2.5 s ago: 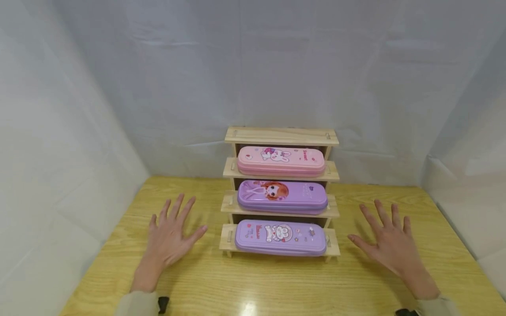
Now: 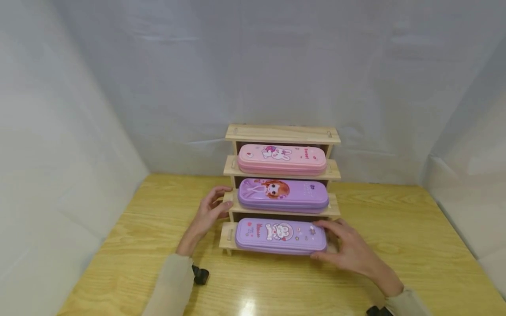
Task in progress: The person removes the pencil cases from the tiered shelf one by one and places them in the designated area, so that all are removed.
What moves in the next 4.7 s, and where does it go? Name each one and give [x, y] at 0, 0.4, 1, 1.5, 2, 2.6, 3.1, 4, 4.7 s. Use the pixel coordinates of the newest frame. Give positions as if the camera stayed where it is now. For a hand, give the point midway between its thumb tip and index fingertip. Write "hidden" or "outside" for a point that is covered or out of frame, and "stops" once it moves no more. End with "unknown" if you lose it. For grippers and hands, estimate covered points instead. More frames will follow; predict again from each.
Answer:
lavender bunny pencil case: [281, 236] [283, 237] [297, 239] [312, 241] [327, 243] [348, 242] [366, 240] [395, 234] [388, 214]
right hand: [304, 237] [305, 238] [316, 239] [331, 240] [345, 240] [365, 239] [385, 239] [416, 239] [397, 221]

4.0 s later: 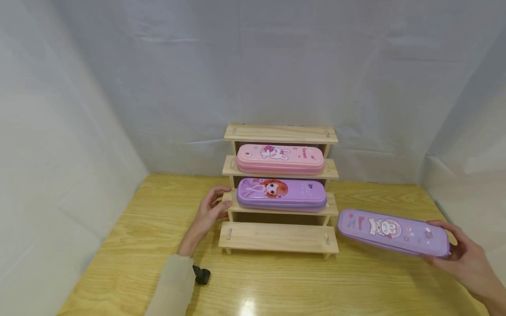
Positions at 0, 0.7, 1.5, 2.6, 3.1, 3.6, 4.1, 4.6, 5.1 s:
lavender bunny pencil case: [392, 233] [385, 212] [363, 210] [357, 210] stops
right hand: [413, 237] [395, 220] [366, 226] [362, 220] [348, 209] [331, 204] [314, 200] [307, 199] [308, 206]

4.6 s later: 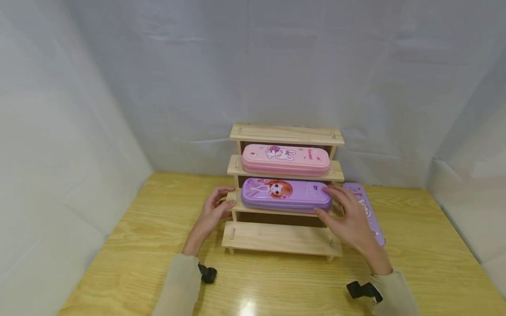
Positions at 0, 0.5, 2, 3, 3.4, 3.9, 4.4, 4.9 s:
purple pencil case with girl picture: [286, 195] [288, 199] [301, 210] [334, 216] [348, 218] [365, 220] [378, 221] [395, 211]
right hand: [312, 200] [313, 208] [315, 220] [345, 231] [360, 235] [378, 239] [390, 242] [399, 234]

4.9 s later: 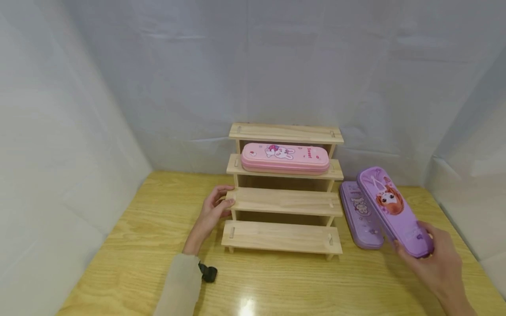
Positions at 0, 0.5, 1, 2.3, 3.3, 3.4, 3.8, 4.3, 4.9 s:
right hand: [397, 232] [400, 225] [392, 221] [391, 222] [369, 191] [365, 188] [349, 178] [332, 168] [313, 160]

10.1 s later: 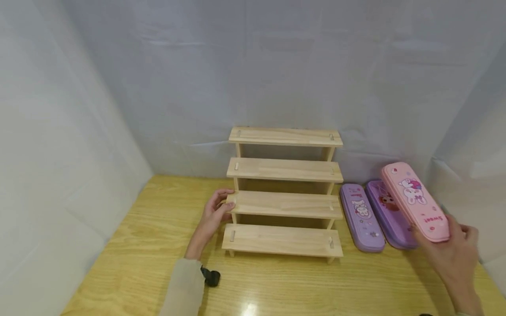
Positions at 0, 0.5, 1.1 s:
pink bunny pencil case: [415, 200] [432, 210] [431, 216]
right hand: [418, 223] [431, 231] [434, 234]

